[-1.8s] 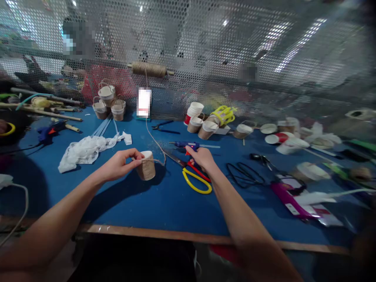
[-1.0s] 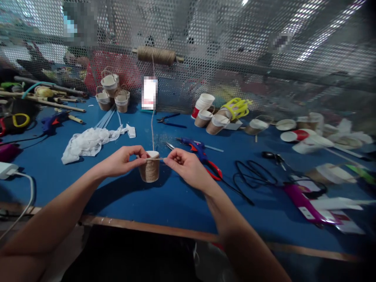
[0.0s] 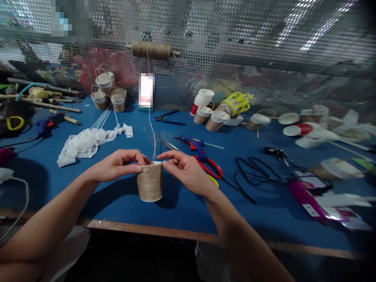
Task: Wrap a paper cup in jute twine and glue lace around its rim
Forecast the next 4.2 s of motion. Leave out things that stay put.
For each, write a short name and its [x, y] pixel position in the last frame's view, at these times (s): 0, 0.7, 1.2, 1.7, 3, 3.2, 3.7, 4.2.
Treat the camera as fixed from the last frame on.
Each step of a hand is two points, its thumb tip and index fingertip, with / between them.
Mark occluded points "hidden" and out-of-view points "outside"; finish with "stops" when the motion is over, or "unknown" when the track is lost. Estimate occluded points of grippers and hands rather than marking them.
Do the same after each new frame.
twine-wrapped paper cup: [150, 182] [149, 180] [152, 163] [151, 164] [150, 174] [150, 162] [150, 152] [149, 149]
jute twine strand: [154, 141] [155, 141] [159, 138] [160, 139] [152, 139] [160, 139] [157, 135] [150, 126]
left hand: [144, 168]/[142, 170] [144, 164]/[146, 161] [162, 174]/[157, 159] [161, 170]/[157, 158] [149, 166]/[147, 168] [145, 156]/[143, 157] [140, 151]/[139, 152] [139, 148]/[138, 149]
right hand: [162, 162]/[157, 159] [163, 168]/[163, 170] [162, 160]/[161, 161] [164, 160]/[160, 159] [159, 168]/[157, 163] [160, 168]/[159, 172] [157, 175]/[150, 174] [154, 176]/[146, 168]

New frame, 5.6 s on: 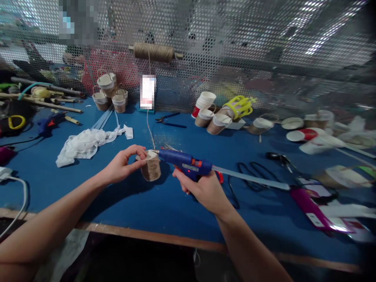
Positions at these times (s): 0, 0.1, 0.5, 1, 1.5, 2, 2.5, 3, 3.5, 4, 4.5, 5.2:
blue hot glue gun: [189, 164] [190, 167] [185, 171] [187, 168] [185, 171] [187, 168] [188, 167] [185, 169] [188, 166] [183, 171] [188, 166] [189, 166]
right hand: [176, 171]/[175, 176] [175, 174]/[175, 178] [175, 181]/[168, 178] [182, 178]/[171, 178] [180, 179]/[169, 178] [181, 180]/[172, 178] [177, 175]/[177, 182] [177, 175]/[175, 181] [178, 175]/[174, 180] [178, 183]/[168, 181] [181, 175]/[173, 176] [181, 174]/[175, 174]

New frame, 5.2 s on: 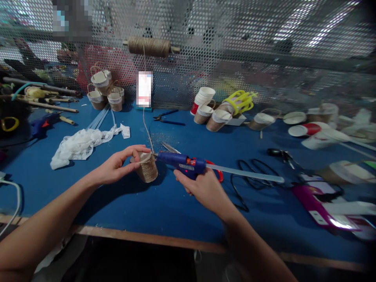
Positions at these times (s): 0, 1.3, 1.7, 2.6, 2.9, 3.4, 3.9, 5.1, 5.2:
twine-wrapped paper cup: [147, 168] [147, 168] [147, 168] [146, 167] [146, 167] [144, 167] [143, 179] [142, 196] [141, 197]
blue hot glue gun: [186, 164] [188, 164] [188, 165] [197, 154] [202, 141] [193, 141] [199, 144] stops
jute twine strand: [148, 134] [148, 133] [148, 133] [146, 134] [144, 132] [143, 132] [151, 140] [163, 139] [163, 139]
left hand: [140, 163]/[137, 166] [140, 163]/[137, 167] [140, 163]/[137, 167] [140, 162]/[137, 166] [140, 161]/[136, 165] [140, 162]/[136, 164] [140, 169]/[137, 171] [133, 181]/[132, 180] [132, 181]/[130, 180]
right hand: [178, 173]/[172, 173] [179, 174]/[177, 179] [178, 175]/[177, 180] [184, 164]/[188, 169] [193, 141]/[198, 154] [186, 143]/[186, 144] [159, 169]/[161, 172] [159, 177]/[163, 181] [159, 177]/[164, 181]

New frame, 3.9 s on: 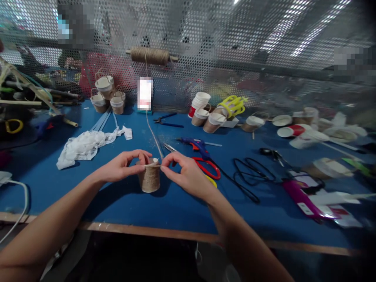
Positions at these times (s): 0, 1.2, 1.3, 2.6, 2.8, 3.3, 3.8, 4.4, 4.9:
twine-wrapped paper cup: [149, 176] [150, 190] [149, 191] [149, 163] [149, 164] [149, 164] [153, 166] [155, 173] [155, 172]
jute twine strand: [155, 140] [167, 139] [167, 139] [163, 132] [164, 135] [165, 135] [168, 135] stops
left hand: [146, 167]/[143, 169] [142, 176]/[140, 176] [141, 176]/[139, 176] [161, 175]/[154, 160] [161, 172]/[153, 160] [160, 167]/[156, 158] [157, 168]/[150, 143] [153, 172]/[152, 173] [153, 171]/[153, 174]
right hand: [163, 167]/[165, 169] [164, 173]/[168, 177] [164, 174]/[168, 177] [159, 167]/[160, 169] [157, 166]/[160, 166] [160, 164]/[161, 161] [162, 162]/[161, 165] [156, 171]/[156, 175] [158, 171]/[158, 175]

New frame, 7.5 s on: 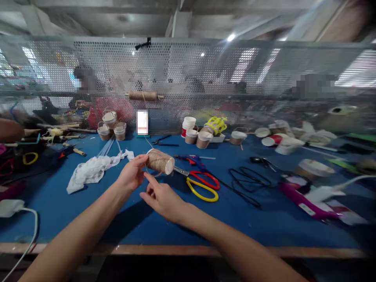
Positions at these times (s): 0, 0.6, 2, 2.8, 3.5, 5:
twine-wrapped paper cup: [160, 162] [156, 174] [153, 179] stops
blue hot glue gun: [193, 160] [193, 160] [184, 180] [185, 180] [185, 177] [184, 173]
jute twine strand: [150, 144] [157, 154] [157, 158] stops
left hand: [149, 156]/[146, 159] [151, 167]/[147, 168] [149, 174]/[147, 178] [149, 175]/[147, 178] [147, 174]/[147, 177] [146, 173]/[145, 177]
right hand: [141, 196]/[139, 174] [161, 187]/[163, 196] [178, 188]/[173, 183] [183, 192]/[171, 190] [179, 188]/[173, 186] [178, 182]/[175, 186]

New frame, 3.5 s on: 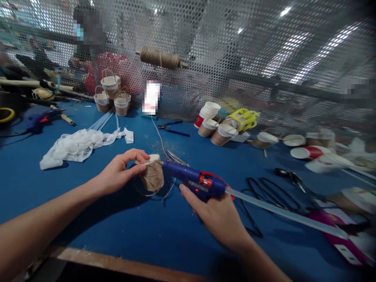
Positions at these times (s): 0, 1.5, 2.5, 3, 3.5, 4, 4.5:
twine-wrapped paper cup: [152, 174] [151, 174] [149, 168] [148, 171] [148, 180] [152, 192] [151, 201]
blue hot glue gun: [197, 181] [198, 176] [207, 152] [204, 161] stops
jute twine strand: [163, 146] [164, 147] [164, 154] [164, 156] [164, 152] [166, 155] [167, 154]
left hand: [145, 165]/[144, 169] [144, 164]/[141, 168] [142, 160]/[140, 163] [142, 161]/[140, 165] [146, 171]/[144, 175] [149, 177]/[145, 182] [149, 179]/[143, 185]
right hand: [184, 191]/[175, 186] [184, 183]/[178, 186] [199, 154]/[201, 165] [181, 155]/[184, 162] [166, 173]/[169, 178] [170, 173]/[173, 181] [169, 176]/[161, 172]

